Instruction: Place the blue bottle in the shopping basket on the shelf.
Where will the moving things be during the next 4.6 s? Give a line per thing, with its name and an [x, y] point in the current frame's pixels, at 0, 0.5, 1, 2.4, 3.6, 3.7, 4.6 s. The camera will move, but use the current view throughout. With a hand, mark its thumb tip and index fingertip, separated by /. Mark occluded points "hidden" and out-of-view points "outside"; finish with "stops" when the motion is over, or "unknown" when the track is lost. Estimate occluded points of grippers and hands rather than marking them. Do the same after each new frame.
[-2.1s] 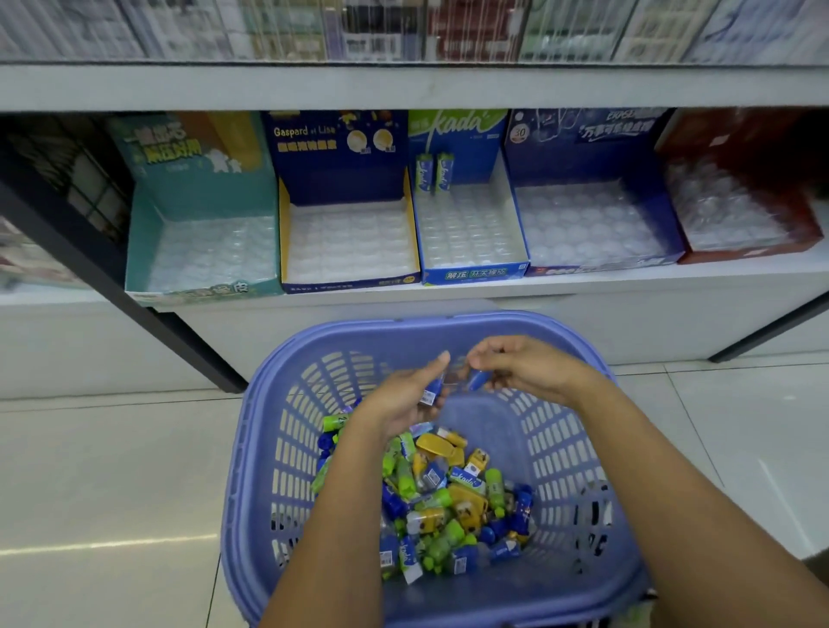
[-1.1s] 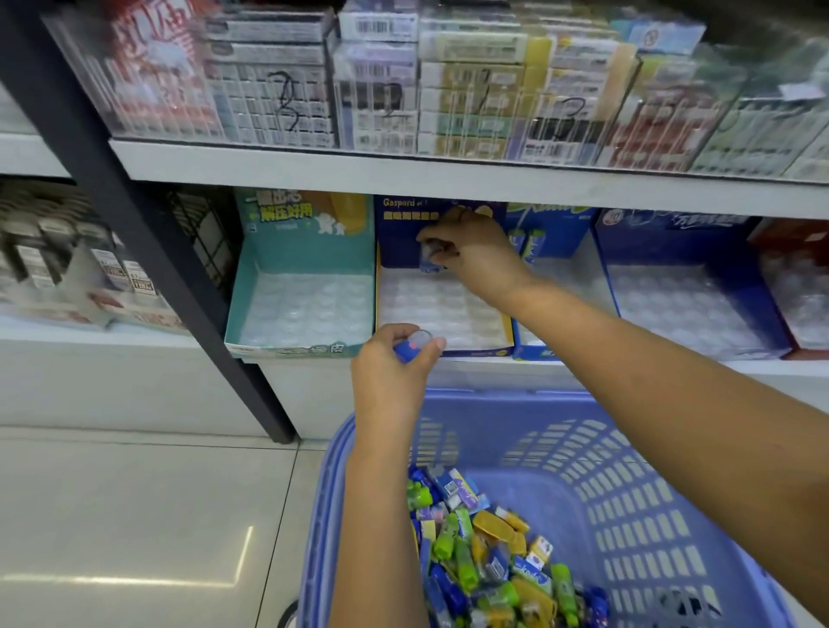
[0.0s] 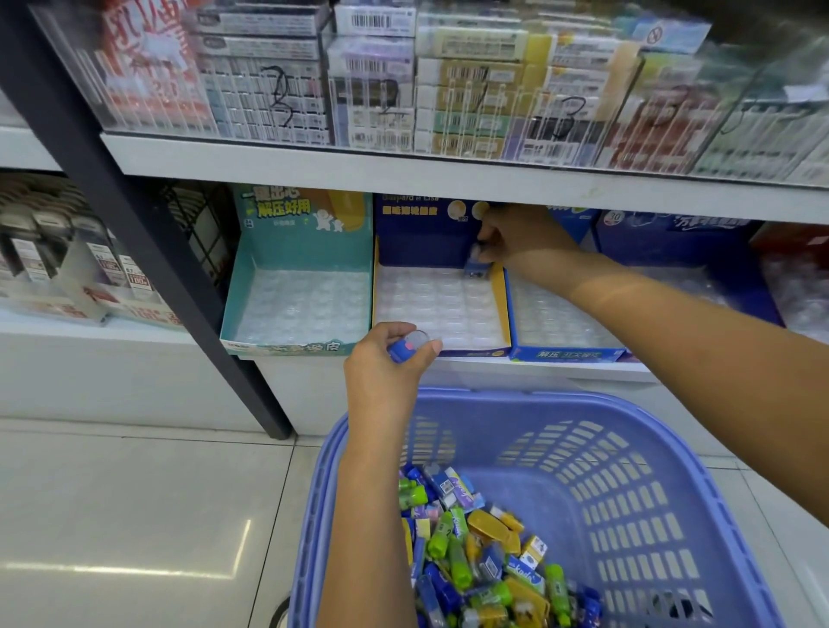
blue bottle with clear cap: [407, 346] [413, 332] [458, 251] [452, 258] stops
blue bottle with clear cap: hidden hidden hidden hidden [520, 357] [511, 315] [476, 275]
blue bottle with clear cap: hidden hidden hidden hidden [463, 379] [462, 376] [415, 355]
left hand: [435, 334]/[414, 324] [444, 323]/[421, 307] [476, 336]/[449, 309] [499, 561]/[484, 536] [479, 333]/[488, 363] [478, 326]/[496, 355] [409, 336]/[425, 335]
right hand: [487, 247]/[488, 238] [452, 258]/[457, 252] [463, 235]/[458, 235] [581, 574]/[600, 585] [538, 359]/[524, 326] [516, 305]/[528, 308] [488, 271]/[513, 277]

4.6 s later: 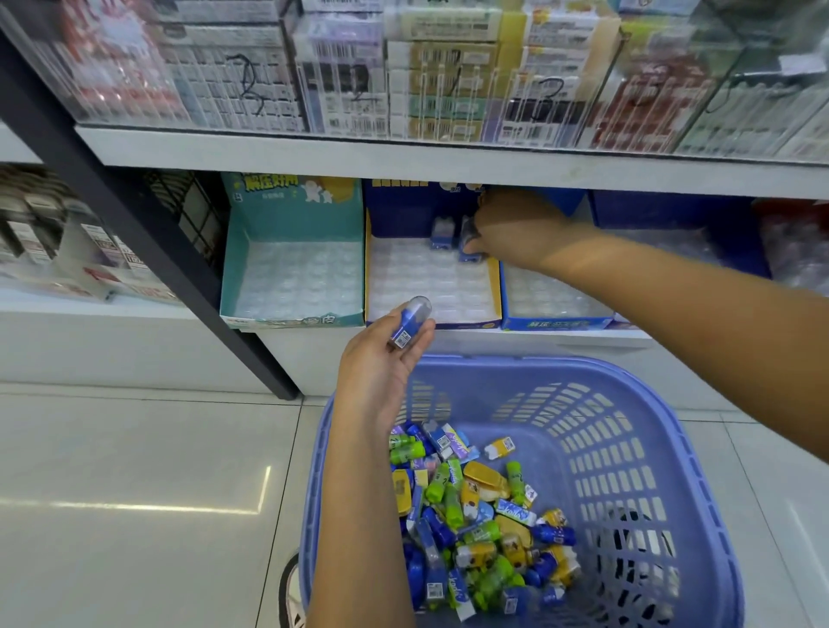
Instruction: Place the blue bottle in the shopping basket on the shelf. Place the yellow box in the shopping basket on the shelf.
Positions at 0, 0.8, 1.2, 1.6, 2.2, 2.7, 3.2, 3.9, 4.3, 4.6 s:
blue bottle with clear cap: [409, 324] [446, 237] [442, 241] stops
small yellow box: [483, 475] [483, 475] [483, 475] [483, 475] [483, 475] [488, 472] [478, 477] [502, 452] [488, 388] [477, 348]
small yellow box: hidden hidden hidden hidden hidden hidden hidden [498, 475] [470, 414] [440, 375]
left hand: [399, 311]/[416, 309] [438, 322]/[426, 277] [456, 335]/[450, 298] [452, 333]/[448, 298] [472, 342]/[476, 331] [480, 520]/[476, 504] [462, 489]/[467, 491] [470, 479]/[471, 489] [469, 398]/[476, 402] [445, 320]/[460, 354]
right hand: [480, 241]/[504, 248] [454, 236]/[452, 215] [452, 238]/[444, 221] [447, 241]/[440, 219] [461, 272]/[444, 233] [495, 477]/[503, 476] [485, 482]/[487, 467] [500, 465]/[501, 461] [483, 404]/[481, 400] [454, 374]/[479, 365]

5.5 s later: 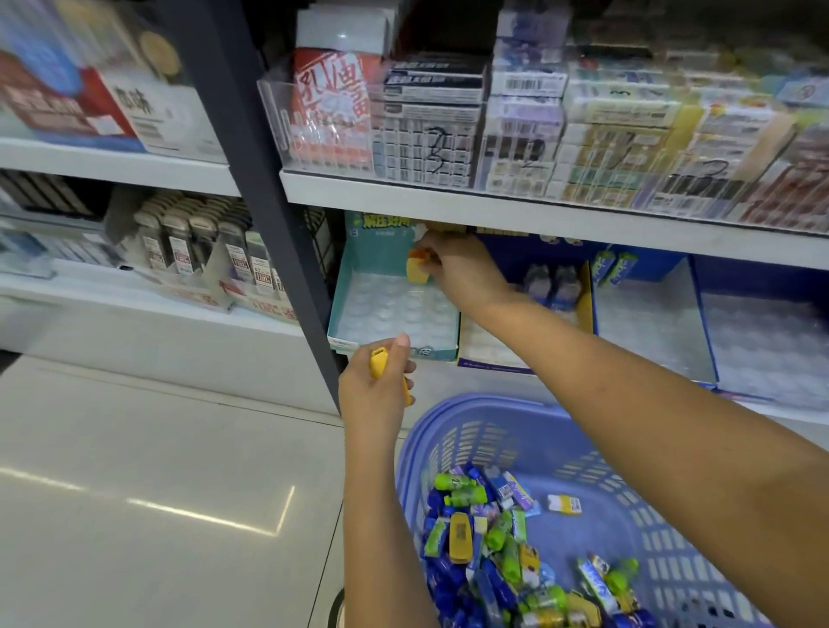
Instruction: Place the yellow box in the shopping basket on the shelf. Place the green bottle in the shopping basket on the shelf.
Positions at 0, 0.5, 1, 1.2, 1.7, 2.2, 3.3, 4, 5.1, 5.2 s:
small yellow box: [386, 370] [385, 369] [383, 356] [378, 336] [412, 273] [410, 279] stops
small green bottle: [466, 496] [466, 496] [466, 496] [466, 496] [466, 496] [466, 496] hidden [564, 494] [804, 307] [792, 294]
small green bottle: [452, 482] [452, 482] [452, 482] [452, 482] [452, 482] [452, 482] [443, 481] [498, 465] [655, 370] [675, 369]
left hand: [398, 333]/[402, 344] [388, 328]/[400, 341] [370, 341]/[380, 324] [365, 333]/[374, 321] [421, 354]/[405, 323] [419, 353]/[407, 324] [473, 505]/[474, 481] [528, 474]/[527, 481] [700, 380]/[693, 382] [722, 381]/[717, 376]
right hand: [424, 261]/[419, 247] [425, 256]/[427, 259] [425, 268]/[419, 241] [400, 327]/[399, 308] [413, 264]/[406, 251] [418, 265]/[410, 264] [515, 531]/[492, 513] [559, 505]/[552, 488] [813, 310]/[815, 301] [806, 296]/[804, 289]

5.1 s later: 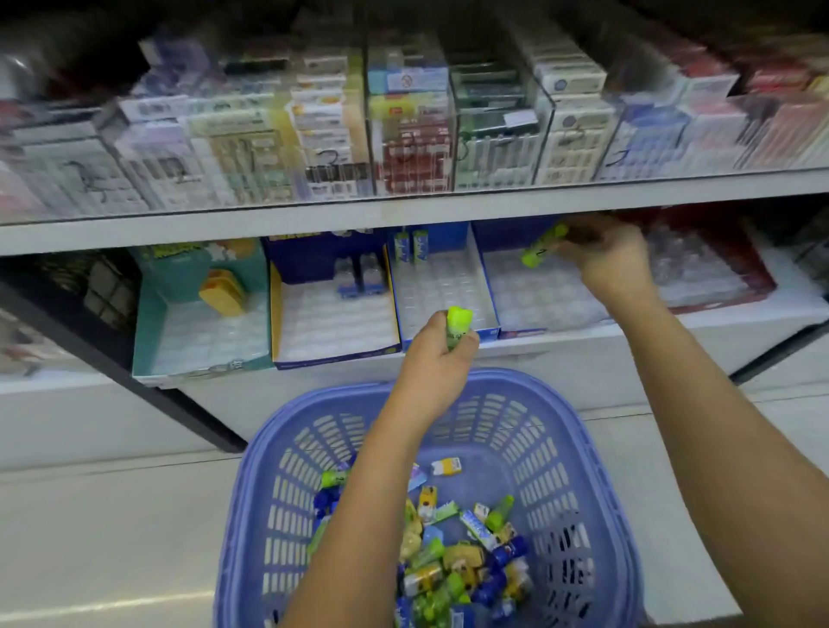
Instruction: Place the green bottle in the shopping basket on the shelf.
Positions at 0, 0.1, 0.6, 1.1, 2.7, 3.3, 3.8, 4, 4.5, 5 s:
small green bottle: [544, 246] [542, 237] [500, 241] stops
small green bottle: [457, 326] [477, 321] [474, 305] [473, 295] [510, 243] stops
small green bottle: [499, 513] [499, 513] [499, 513] [499, 513] [499, 513] [499, 513] [489, 514] [493, 513] [473, 370] [474, 323]
small green bottle: hidden hidden hidden hidden hidden hidden hidden hidden [436, 393] [448, 343]
left hand: [471, 327]/[469, 330] [490, 323]/[489, 320] [468, 295]/[479, 302] [478, 288]/[480, 295] [548, 355]/[543, 309] [432, 488]/[432, 485] [408, 527]/[389, 509] [411, 524]/[395, 528] [470, 384]/[474, 403] [485, 339]/[457, 347]
right hand: [552, 247]/[554, 239] [552, 237]/[551, 231] [506, 231]/[510, 234] [499, 243]/[503, 239] [508, 238]/[529, 237] [467, 448]/[465, 438] [496, 500]/[496, 501] [492, 503]/[498, 512] [467, 380]/[454, 367] [473, 308]/[469, 303]

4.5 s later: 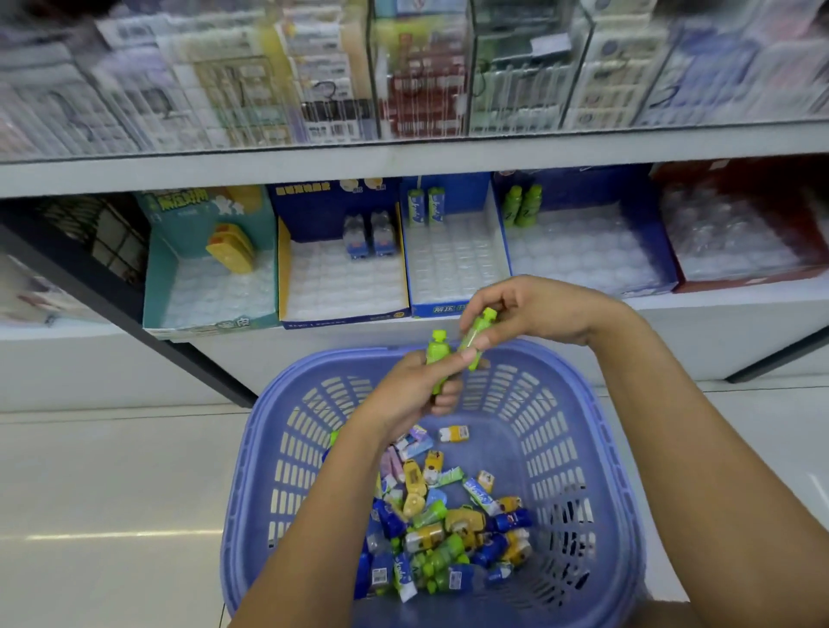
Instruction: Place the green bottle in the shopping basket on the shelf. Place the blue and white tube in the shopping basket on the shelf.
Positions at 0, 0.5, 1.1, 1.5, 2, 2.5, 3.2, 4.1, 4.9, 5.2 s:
small green bottle: [478, 337] [482, 287] [505, 233] [554, 198] stops
small green bottle: [438, 359] [450, 309] [449, 296] [461, 300] [471, 291] [470, 270] [523, 213] stops
left hand: [475, 352]/[479, 371] [494, 305]/[463, 312] [490, 287]/[483, 292] [452, 286]/[484, 292] [465, 287]/[498, 277] [477, 282]/[465, 261] [479, 323]/[467, 276] [448, 370]/[448, 376] [429, 504]/[407, 510] [444, 478]/[429, 444]
right hand: [472, 347]/[459, 333] [483, 271]/[479, 266] [517, 235]/[514, 205] [571, 197]/[569, 186] [564, 198]/[557, 190] [491, 246]/[485, 243] [526, 210]/[530, 205] [475, 336]/[493, 333] [462, 466]/[455, 448] [469, 454]/[472, 449]

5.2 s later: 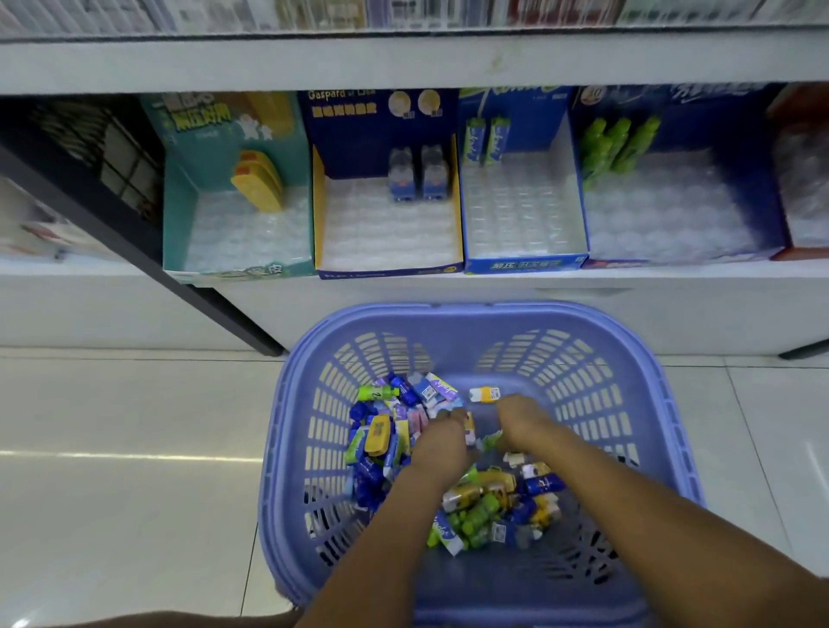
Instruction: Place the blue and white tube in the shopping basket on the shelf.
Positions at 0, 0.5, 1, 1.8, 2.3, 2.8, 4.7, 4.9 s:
blue and white tube with green end: hidden [512, 342] [514, 164] [476, 145] stops
blue and white tube with green end: hidden [483, 331] [444, 262] [455, 265] [451, 252] [482, 209] [495, 146] [495, 146]
left hand: [477, 444]/[460, 409] [497, 350]/[518, 362] [462, 242]/[491, 251] [451, 241]/[489, 255] [457, 252]/[477, 239] [481, 241]/[477, 219] [467, 433]/[475, 407] [469, 431]/[473, 413]
right hand: [501, 421]/[503, 415] [501, 315]/[518, 313] [529, 152]/[539, 134] [481, 117]/[491, 101] [482, 142]/[484, 142] [497, 173]/[497, 162] unknown

